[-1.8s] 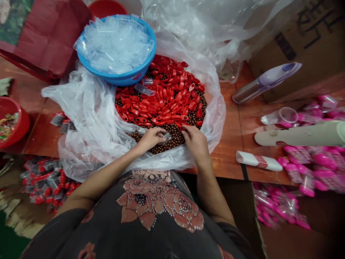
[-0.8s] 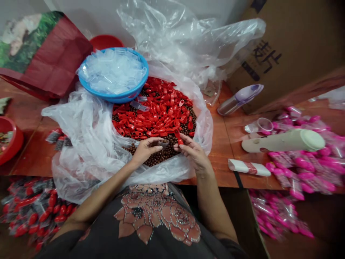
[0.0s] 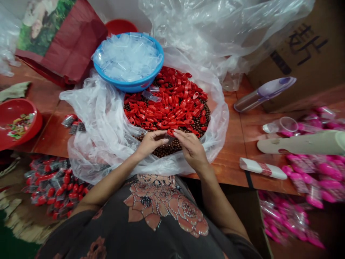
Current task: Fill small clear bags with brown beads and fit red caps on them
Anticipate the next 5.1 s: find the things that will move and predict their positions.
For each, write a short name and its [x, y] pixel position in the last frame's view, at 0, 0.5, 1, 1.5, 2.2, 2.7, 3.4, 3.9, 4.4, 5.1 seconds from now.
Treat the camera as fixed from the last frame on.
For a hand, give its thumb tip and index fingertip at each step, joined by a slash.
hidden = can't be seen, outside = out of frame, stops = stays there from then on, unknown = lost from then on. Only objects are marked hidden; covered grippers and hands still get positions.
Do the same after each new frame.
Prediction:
small clear plastic container: [164, 136] [163, 140] [164, 139] [165, 148] [157, 150] hidden hidden hidden hidden hidden
red plastic cap: [171, 133] [168, 137] [169, 138] [166, 140] [159, 142] hidden hidden hidden hidden hidden
small clear plastic container: [151, 96] [151, 96] [151, 96] [151, 96] [151, 96] [151, 96] [153, 95] [164, 143] [179, 135] [181, 136]
red plastic cap: hidden hidden hidden hidden hidden hidden hidden [185, 133] [196, 135] [198, 132]
left hand: [169, 141]/[170, 133] [169, 142]/[172, 133] [170, 144]/[168, 130] [163, 132]/[169, 133] [159, 134]/[166, 140] [65, 101]/[66, 102] [154, 99]/[156, 98] [166, 144]/[164, 145] [182, 137]/[180, 137] [183, 137]/[182, 132]
right hand: [182, 142]/[171, 132] [177, 142]/[172, 136] [165, 148]/[166, 131] [160, 153]/[164, 134] [154, 156]/[158, 138] [167, 136]/[162, 132] [182, 124]/[179, 117] [188, 129]/[193, 126] [196, 139]/[195, 138] [200, 137]/[200, 126]

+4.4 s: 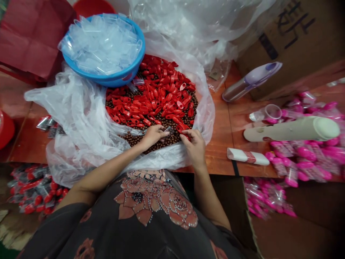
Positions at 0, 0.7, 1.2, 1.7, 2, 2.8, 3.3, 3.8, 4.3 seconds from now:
small clear plastic container: [167, 131] [168, 132] [160, 134] [158, 137] [155, 140] [155, 141] [153, 146] [153, 145] [148, 144]
red plastic cap: [183, 129] [185, 127] [169, 126] [164, 130] [158, 134] [158, 135] [157, 140] [155, 136] [150, 135]
left hand: [170, 133]/[167, 132] [169, 134]/[168, 128] [159, 138]/[162, 129] [157, 142]/[160, 131] [157, 144]/[162, 134] [157, 140]/[162, 133] [155, 134]/[163, 131] [147, 127]/[158, 124] [146, 125]/[157, 126]
right hand: [183, 134]/[182, 133] [187, 132]/[187, 120] [173, 132]/[172, 121] [167, 134]/[164, 126] [160, 140]/[157, 129] [165, 139]/[157, 133] [160, 140]/[165, 129] [145, 151]/[151, 129] [146, 148]/[148, 133]

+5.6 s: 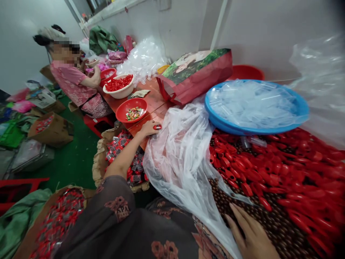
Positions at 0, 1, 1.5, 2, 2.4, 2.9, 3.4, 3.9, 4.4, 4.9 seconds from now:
small clear plastic container: hidden hidden hidden [259, 164] [230, 198] [245, 207] [273, 230] [292, 236] [273, 224] [270, 220]
red plastic cap: hidden hidden hidden hidden hidden hidden hidden [342, 255] [317, 238] [289, 226]
left hand: [158, 132]/[160, 124] [143, 132]/[142, 132] [269, 114]/[262, 109] [258, 169]/[260, 157] [229, 195]/[240, 194] [248, 214]/[249, 209] [278, 238]/[283, 237] [295, 246]/[301, 241] [277, 227]/[274, 222] [275, 231]/[281, 223]
right hand: [235, 226]/[225, 213] [239, 216]/[230, 202] [247, 207]/[237, 197] [279, 216]/[266, 207] [247, 234]/[237, 230] outside outside outside/[336, 245] [310, 241]/[318, 242] [295, 238]/[295, 231]

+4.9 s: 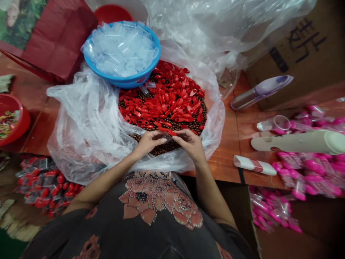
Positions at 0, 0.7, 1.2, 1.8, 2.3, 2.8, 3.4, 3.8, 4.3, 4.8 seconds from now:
small clear plastic container: [165, 137] [164, 139] [158, 146] [157, 149] [84, 131] hidden hidden hidden hidden hidden
red plastic cap: [171, 133] [169, 132] [161, 136] [158, 142] [80, 121] hidden hidden hidden hidden hidden
small clear plastic container: hidden hidden hidden hidden hidden hidden hidden [158, 133] [174, 130] [179, 126]
red plastic cap: hidden hidden hidden hidden hidden hidden [177, 131] [188, 129] [197, 137] [202, 133]
left hand: [167, 141]/[170, 134] [166, 138]/[165, 134] [159, 129]/[168, 136] [160, 135]/[167, 135] [64, 109]/[89, 115] [35, 104]/[44, 108] [130, 72]/[129, 64] [155, 138]/[159, 132] [180, 134]/[176, 130] [186, 131]/[181, 125]
right hand: [174, 137]/[174, 133] [162, 143]/[166, 126] [157, 150]/[159, 134] [154, 153]/[155, 138] [161, 135]/[159, 126] [161, 127]/[160, 130] [181, 134]/[178, 130] [187, 136]/[187, 125] [194, 140]/[196, 132] [198, 136]/[201, 130]

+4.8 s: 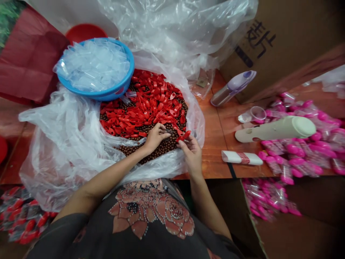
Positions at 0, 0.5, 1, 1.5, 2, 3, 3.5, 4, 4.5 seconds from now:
small clear plastic container: [163, 132] [163, 135] [168, 139] [163, 141] [153, 141] [148, 153] [145, 157] [85, 152] hidden
red plastic cap: [184, 136] [179, 132] [183, 134] [170, 133] [154, 135] [147, 145] [144, 149] [76, 146] hidden
left hand: [170, 135]/[165, 130] [163, 139]/[163, 131] [169, 142]/[168, 135] [162, 144]/[164, 137] [158, 144]/[160, 139] [146, 139]/[154, 146] [140, 141]/[148, 138] [73, 136]/[85, 135] unknown
right hand: [180, 140]/[183, 133] [181, 134]/[183, 127] [184, 137]/[186, 129] [172, 137]/[170, 129] [158, 145]/[157, 134] [147, 157]/[147, 138] [143, 162]/[141, 143] [140, 156]/[135, 144] [143, 139]/[140, 133]

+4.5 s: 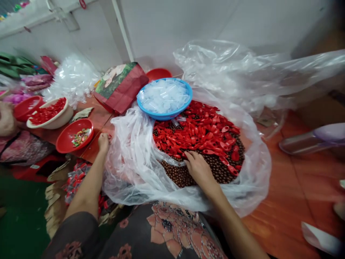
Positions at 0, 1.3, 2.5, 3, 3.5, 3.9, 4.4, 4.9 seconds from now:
small clear plastic container: hidden [189, 171] [208, 175] [206, 172] [200, 170] [201, 172] [194, 176] [189, 173]
red plastic cap: hidden [227, 161] [228, 169] [224, 167] [203, 162] [202, 161] [197, 168] [192, 166]
right hand: [187, 160]/[184, 153] [230, 173]/[228, 159] [225, 174]/[228, 164] [223, 170]/[224, 161] [211, 170]/[208, 163] [194, 182]/[202, 159] [189, 181]/[198, 162] [206, 172]/[205, 174]

